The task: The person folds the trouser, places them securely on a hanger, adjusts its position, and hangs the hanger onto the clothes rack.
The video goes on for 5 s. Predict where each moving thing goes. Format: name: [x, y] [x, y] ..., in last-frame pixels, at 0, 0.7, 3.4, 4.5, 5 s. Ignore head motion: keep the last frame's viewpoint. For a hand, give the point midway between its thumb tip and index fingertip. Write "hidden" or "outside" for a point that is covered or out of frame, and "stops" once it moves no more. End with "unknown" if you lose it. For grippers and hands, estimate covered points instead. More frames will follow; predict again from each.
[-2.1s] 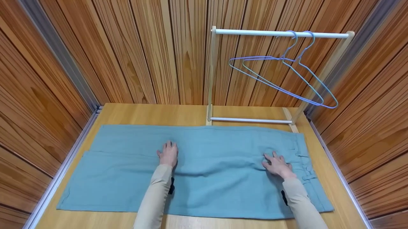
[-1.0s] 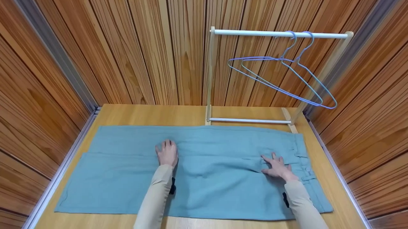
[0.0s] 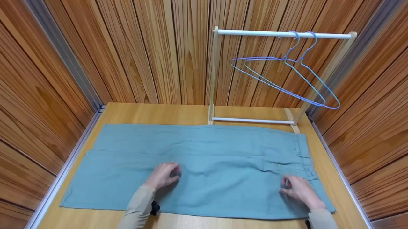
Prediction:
left hand: [182, 176] [179, 191] [184, 191] [170, 185] [154, 186]
right hand: [284, 190] [281, 209] [280, 197] unknown

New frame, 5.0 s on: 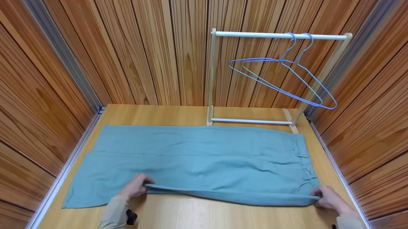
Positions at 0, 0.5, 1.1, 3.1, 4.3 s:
teal trousers: [203, 163] [203, 164] [203, 164] [203, 154] [203, 152]
left hand: [153, 187] [124, 189] [107, 185] [84, 147] [124, 132]
right hand: [317, 201] [321, 195] [323, 190] [328, 151] [317, 151]

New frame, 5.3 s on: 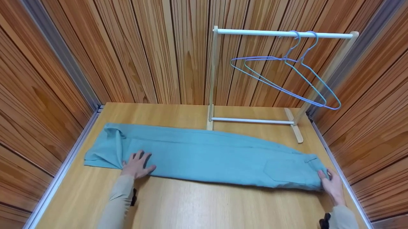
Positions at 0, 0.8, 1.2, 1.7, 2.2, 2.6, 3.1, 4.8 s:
teal trousers: [204, 156] [204, 169] [203, 170] [203, 169] [204, 162] [204, 165] [203, 165] hidden
left hand: [156, 160] [144, 160] [131, 161] [124, 152] [126, 133] [122, 146] [93, 167] unknown
right hand: [326, 168] [327, 172] [320, 172] [329, 164] [328, 153] [324, 163] [325, 174] unknown

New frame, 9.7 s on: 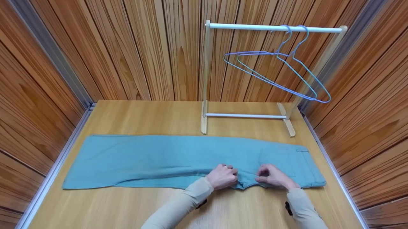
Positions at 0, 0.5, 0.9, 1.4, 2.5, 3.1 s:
left hand: [238, 180] [241, 196] [245, 196] [246, 197] [249, 205] [251, 206]
right hand: [259, 179] [262, 185] [260, 188] [264, 188] [266, 191] [265, 191]

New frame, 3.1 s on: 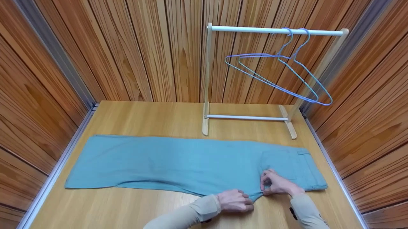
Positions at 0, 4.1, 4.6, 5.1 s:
left hand: [252, 208] [128, 156] [141, 160] [133, 151]
right hand: [266, 193] [307, 168] [324, 174] unknown

